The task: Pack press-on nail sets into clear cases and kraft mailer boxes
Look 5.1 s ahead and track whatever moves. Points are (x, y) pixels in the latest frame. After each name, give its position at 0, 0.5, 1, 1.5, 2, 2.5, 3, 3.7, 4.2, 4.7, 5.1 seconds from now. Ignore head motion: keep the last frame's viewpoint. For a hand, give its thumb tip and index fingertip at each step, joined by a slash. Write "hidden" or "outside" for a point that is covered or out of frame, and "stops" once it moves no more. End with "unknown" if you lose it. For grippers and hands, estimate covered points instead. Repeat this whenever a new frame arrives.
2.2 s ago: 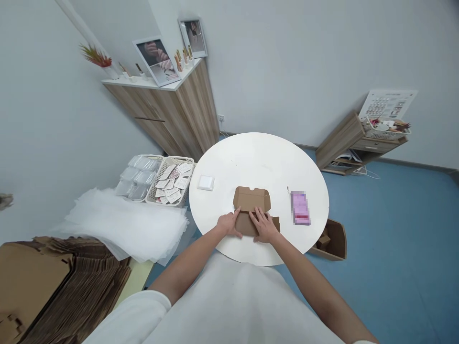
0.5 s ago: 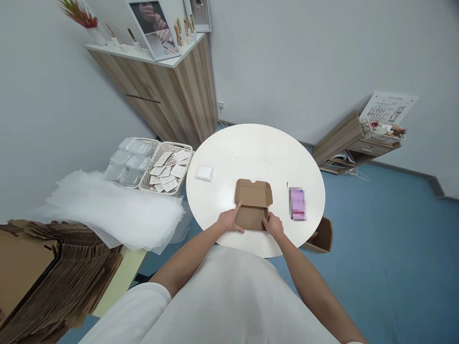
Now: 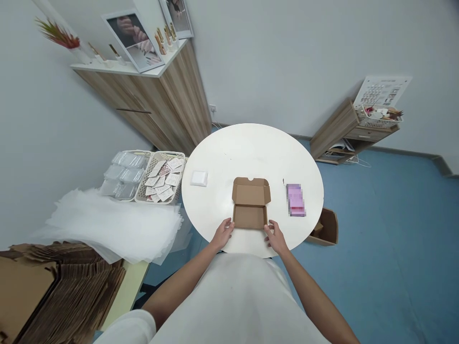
brown kraft mailer box: (250, 207) (254, 202) (254, 200) (254, 200) (254, 200) (254, 200) (254, 200) (254, 200) (253, 201) (252, 195) (252, 194)
white foam-wrapped nail case: (199, 178) (199, 178) (199, 178) (199, 178) (194, 176) (192, 187) (254, 204) (259, 208) (249, 204) stops
left hand: (232, 222)/(232, 219) (242, 218)/(240, 214) (222, 222)/(217, 217) (195, 189)/(189, 185) (195, 186)/(195, 177) (196, 195)/(197, 190) (245, 213)/(246, 206) (246, 215)/(246, 209) (233, 183)/(238, 189) (232, 184)/(239, 184) (229, 184)/(238, 186)
right hand: (267, 226)/(269, 221) (269, 223)/(270, 215) (272, 223)/(277, 212) (210, 194)/(215, 191) (202, 182)/(207, 180) (206, 196)/(212, 194) (259, 215)/(261, 212) (262, 214)/(258, 211) (276, 186)/(267, 190) (275, 186)/(266, 186) (274, 188)/(267, 184)

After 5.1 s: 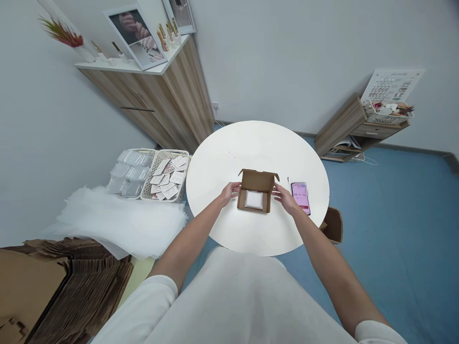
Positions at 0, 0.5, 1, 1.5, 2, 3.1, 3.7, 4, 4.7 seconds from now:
brown kraft mailer box: (256, 193) (254, 202) (253, 204) (254, 205) (256, 204) (253, 202) (253, 204) (254, 203) (255, 209)
left hand: (234, 183)/(242, 185) (238, 189)/(242, 195) (241, 207)/(235, 204) (239, 210)/(238, 205) (244, 206)/(241, 208) (239, 203)/(241, 194) (241, 205)/(241, 195) (238, 199)/(238, 195) (243, 216)/(239, 209)
right hand: (278, 187)/(272, 183) (278, 191)/(270, 196) (267, 209)/(271, 204) (268, 213)/(268, 211) (273, 202)/(272, 204) (273, 197)/(269, 201) (271, 202)/(269, 199) (271, 206)/(269, 200) (269, 219)/(271, 213)

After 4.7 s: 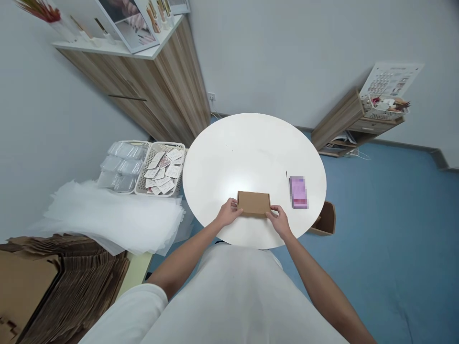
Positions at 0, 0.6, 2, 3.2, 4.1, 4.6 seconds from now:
brown kraft mailer box: (254, 204) (253, 208) (376, 223) hidden hidden hidden
left hand: (242, 211)/(238, 204) (243, 213)/(237, 202) (361, 224)/(359, 207) (204, 247)/(201, 234) (162, 204)/(161, 198) (149, 184)/(147, 177)
right hand: (268, 213)/(270, 207) (267, 215)/(271, 210) (380, 244)/(386, 240) (224, 230)/(220, 221) (185, 198)/(183, 192) (153, 182)/(156, 176)

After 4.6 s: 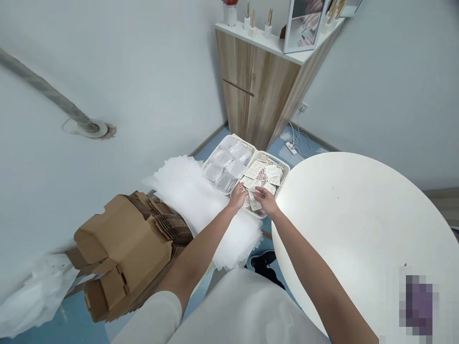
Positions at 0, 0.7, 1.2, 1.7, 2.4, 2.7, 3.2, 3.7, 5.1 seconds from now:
card of teal press-on nails: (249, 184) (249, 186) (259, 200) (319, 258) (362, 295) (365, 291) (342, 272) (296, 226) (290, 215)
left hand: (247, 194)/(244, 183) (247, 193)/(244, 184) (254, 199)/(255, 198) (313, 246)/(312, 241) (362, 290)/(352, 271) (359, 305)/(360, 272) (333, 281)/(340, 255) (289, 232)/(293, 217) (282, 225)/(283, 209)
right hand: (255, 197)/(255, 188) (254, 194)/(255, 189) (266, 202)/(266, 201) (336, 264)/(326, 258) (368, 316)/(370, 284) (366, 308)/(373, 280) (345, 289)/(352, 264) (302, 240)/(306, 223) (293, 226)/(300, 216)

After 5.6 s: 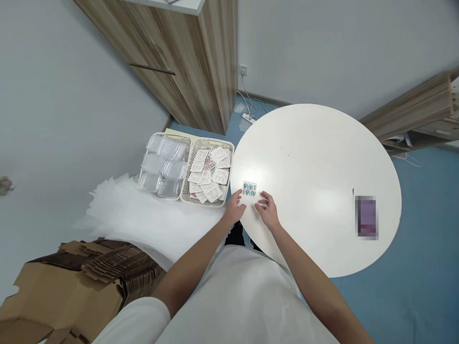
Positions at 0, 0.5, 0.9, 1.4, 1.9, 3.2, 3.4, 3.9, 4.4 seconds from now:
clear hinged plastic case: hidden hidden hidden hidden (171, 173) (261, 262) (294, 282) (340, 252) (350, 245)
left hand: (243, 206)/(240, 191) (241, 234)/(240, 224) (198, 256)/(189, 242) (164, 234)/(161, 225) (162, 184)/(163, 176) (251, 251)/(254, 238) (288, 275)/(287, 261) (338, 264)/(325, 254) (344, 274)/(338, 228)
right hand: (257, 205)/(262, 193) (267, 227)/(264, 220) (228, 239)/(225, 228) (188, 216)/(188, 205) (183, 171)/(183, 162) (274, 267)/(272, 253) (305, 276)/(300, 264) (360, 268)/(349, 242) (367, 261)/(358, 234)

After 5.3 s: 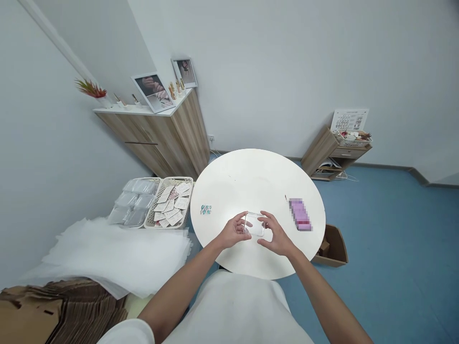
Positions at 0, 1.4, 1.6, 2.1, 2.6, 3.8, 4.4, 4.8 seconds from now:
left hand: (251, 239)/(248, 213) (254, 242)/(253, 230) (254, 244)/(254, 231) (252, 241)/(251, 229) (252, 239)/(248, 230) (255, 249)/(256, 239) (251, 249)/(249, 238) (211, 236)/(210, 228)
right hand: (261, 241)/(258, 221) (270, 221)/(264, 219) (271, 215)/(264, 219) (272, 229)/(268, 224) (266, 238)/(265, 232) (267, 245)/(266, 236) (270, 244)/(271, 233) (239, 240)/(237, 229)

